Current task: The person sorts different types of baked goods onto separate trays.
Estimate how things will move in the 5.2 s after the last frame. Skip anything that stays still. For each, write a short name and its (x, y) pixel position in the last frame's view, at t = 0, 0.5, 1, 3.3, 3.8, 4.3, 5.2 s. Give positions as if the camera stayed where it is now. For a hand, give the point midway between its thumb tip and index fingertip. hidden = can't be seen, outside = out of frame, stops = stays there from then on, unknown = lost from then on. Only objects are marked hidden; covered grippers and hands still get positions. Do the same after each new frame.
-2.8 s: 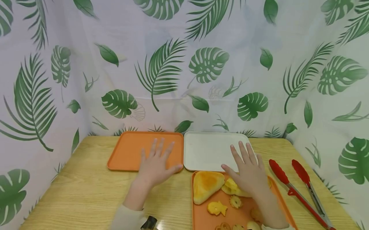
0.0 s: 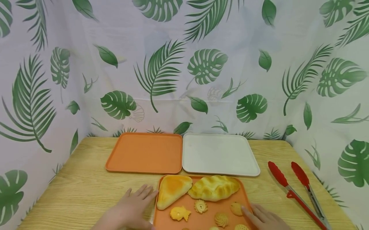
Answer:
large orange tray: (205, 207) (189, 206) (182, 205) stops
red tongs: (300, 192) (300, 192) (300, 192) (299, 187) (295, 170) (271, 161) (239, 181)
left hand: (165, 200) (151, 200) (147, 198) stops
right hand: (243, 213) (229, 212) (228, 205) (301, 193) (298, 170) (275, 161) (246, 175)

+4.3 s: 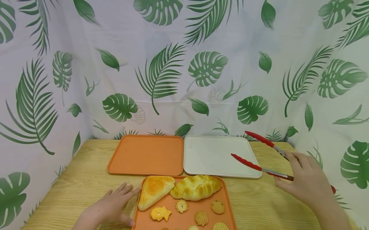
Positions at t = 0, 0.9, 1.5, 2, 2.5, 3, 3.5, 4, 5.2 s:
red tongs: (272, 161) (241, 182) (237, 183) (241, 180) (238, 167) (215, 151) (198, 142) (189, 142) (194, 149)
long ridged bread: (196, 187) (196, 187) (196, 187) (199, 183) (195, 167) (176, 153) (165, 142) (161, 142) (158, 143)
right hand: (277, 160) (248, 176) (243, 176) (248, 174) (245, 162) (224, 148) (209, 140) (199, 140) (205, 146)

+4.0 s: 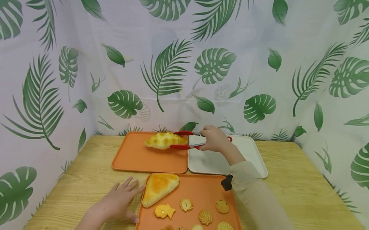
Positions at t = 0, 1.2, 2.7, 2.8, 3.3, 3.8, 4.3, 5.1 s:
red tongs: (194, 141) (199, 147) (191, 176) (191, 176) (196, 172) (194, 159) (181, 144) (164, 148)
triangular bread: (159, 187) (159, 187) (159, 187) (158, 187) (163, 181) (160, 164) (147, 145) (135, 151)
right hand: (204, 139) (210, 145) (203, 169) (203, 169) (208, 165) (207, 154) (195, 142) (177, 146)

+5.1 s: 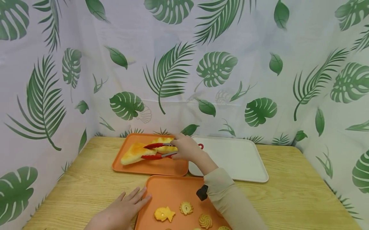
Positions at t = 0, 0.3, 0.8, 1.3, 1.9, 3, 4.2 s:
red tongs: (164, 150) (164, 153) (173, 150) (192, 153) (227, 171) (256, 208) (255, 196)
plain round cookie: (222, 210) (222, 210) (222, 210) (222, 210) (222, 210) (222, 210) (221, 191)
right hand: (178, 148) (178, 150) (186, 148) (205, 152) (237, 168) (263, 201) (263, 191)

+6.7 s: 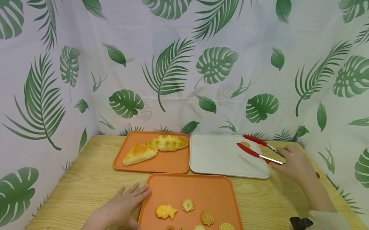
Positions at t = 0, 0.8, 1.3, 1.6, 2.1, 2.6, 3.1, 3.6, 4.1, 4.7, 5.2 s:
red tongs: (265, 151) (239, 169) (227, 191) (222, 201) (217, 203) (215, 203) (225, 192) (249, 179) (266, 170) (274, 170) (273, 169)
scalloped lion-face cookie: (188, 205) (188, 205) (188, 205) (188, 205) (188, 205) (187, 206) (198, 191) (221, 171) (240, 161) (250, 161) (249, 162)
right hand: (271, 154) (249, 167) (236, 185) (232, 193) (227, 196) (225, 197) (235, 188) (257, 177) (274, 172) (279, 172) (278, 171)

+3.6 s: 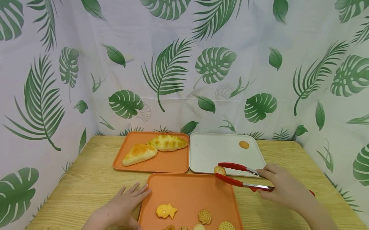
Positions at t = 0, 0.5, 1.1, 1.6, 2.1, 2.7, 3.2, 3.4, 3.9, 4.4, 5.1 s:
red tongs: (248, 178) (265, 169) (273, 169) (272, 168) (262, 171) (245, 194) (238, 208) (236, 212) (235, 212) (240, 200) (253, 171)
scalloped lion-face cookie: (220, 171) (239, 161) (249, 160) stops
swirl cookie: (205, 217) (205, 217) (205, 217) (205, 217) (205, 217) (205, 217) (205, 217) (205, 217) (203, 216) (209, 202) (224, 167)
right hand: (256, 176) (273, 171) (278, 171) (277, 170) (269, 173) (253, 191) (245, 201) (244, 204) (243, 204) (248, 194) (261, 170)

